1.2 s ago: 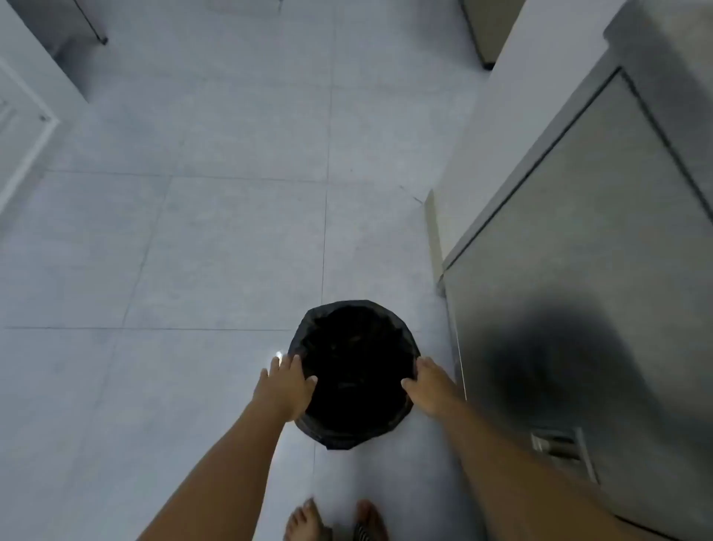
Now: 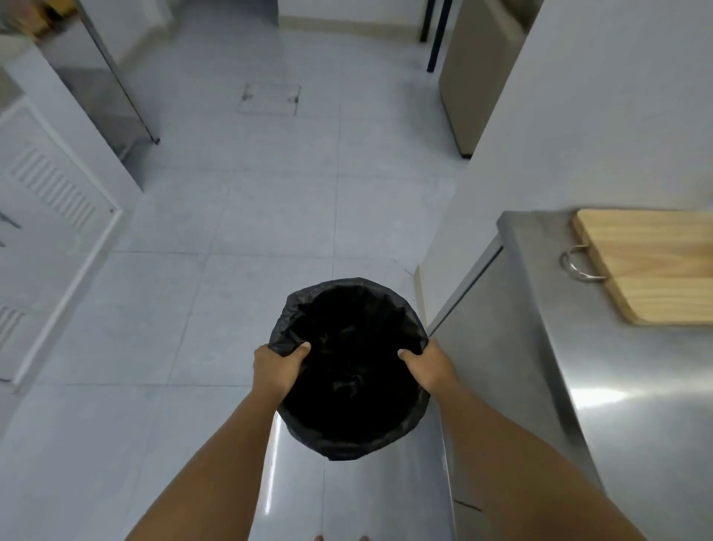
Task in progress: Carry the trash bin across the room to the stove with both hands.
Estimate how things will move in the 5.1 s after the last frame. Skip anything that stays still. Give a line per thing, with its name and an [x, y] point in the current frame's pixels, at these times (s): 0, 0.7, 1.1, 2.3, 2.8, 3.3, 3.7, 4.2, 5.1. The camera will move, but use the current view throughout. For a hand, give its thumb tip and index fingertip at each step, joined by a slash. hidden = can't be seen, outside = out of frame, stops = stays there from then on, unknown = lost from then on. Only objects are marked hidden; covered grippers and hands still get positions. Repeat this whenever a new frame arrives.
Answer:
black trash bin with liner: [350, 368] [370, 287] [389, 211] [395, 41] [398, 11] outside outside outside outside
left hand: [310, 341]/[294, 347] [337, 244]/[310, 250] [355, 151]/[328, 184] outside/[356, 30] outside/[361, 2] outside outside outside outside
right hand: [401, 348]/[419, 346] [421, 239]/[439, 252] [430, 170]/[440, 195] [420, 4]/[430, 36] outside/[426, 11] outside outside outside outside

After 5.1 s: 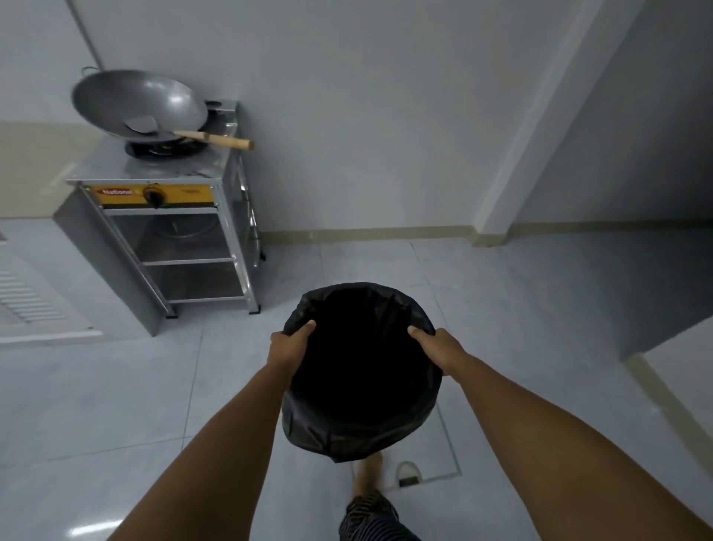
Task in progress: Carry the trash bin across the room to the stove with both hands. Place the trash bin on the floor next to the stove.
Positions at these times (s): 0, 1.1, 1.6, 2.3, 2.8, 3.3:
black trash bin with liner: [362, 370] [313, 231] [310, 258] [308, 266] [306, 251] [304, 235]
left hand: [314, 317]/[294, 332] [290, 206]/[280, 227] [291, 248]/[283, 259] [291, 272]/[277, 273] [290, 256]/[277, 256] [288, 240]/[276, 236]
right hand: [405, 322]/[420, 336] [336, 213]/[350, 225] [326, 245]/[339, 252] [326, 270]/[341, 264] [326, 251]/[337, 244] [323, 235]/[333, 227]

